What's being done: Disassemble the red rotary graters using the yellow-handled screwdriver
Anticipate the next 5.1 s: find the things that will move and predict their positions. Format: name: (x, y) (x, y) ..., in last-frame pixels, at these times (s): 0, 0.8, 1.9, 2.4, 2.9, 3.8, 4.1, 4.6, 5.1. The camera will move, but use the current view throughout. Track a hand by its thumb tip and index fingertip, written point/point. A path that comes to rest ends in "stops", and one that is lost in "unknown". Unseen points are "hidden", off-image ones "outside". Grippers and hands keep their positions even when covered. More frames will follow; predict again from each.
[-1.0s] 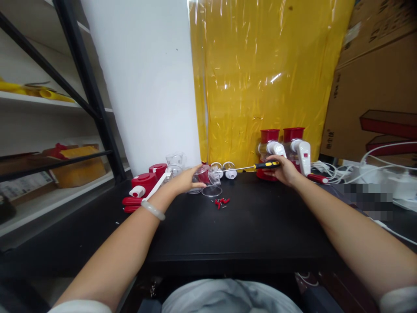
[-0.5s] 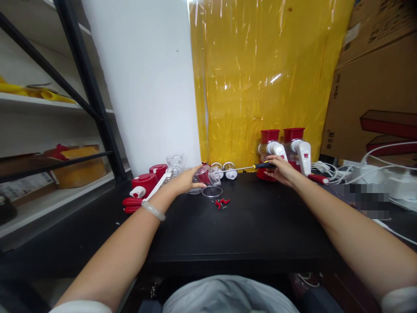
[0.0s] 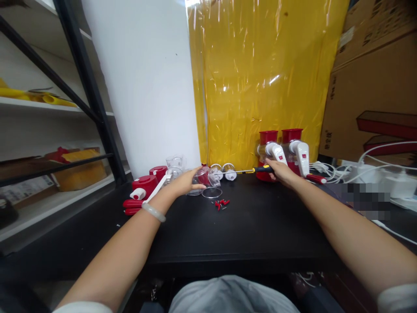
right hand: (264, 158)/(265, 167) (264, 159)/(267, 165) (268, 162)/(270, 158) (264, 158)/(268, 162) (269, 152)/(270, 158) (266, 155)/(270, 156) (270, 159)/(272, 154) (266, 157)/(271, 155) (267, 153)/(271, 158)

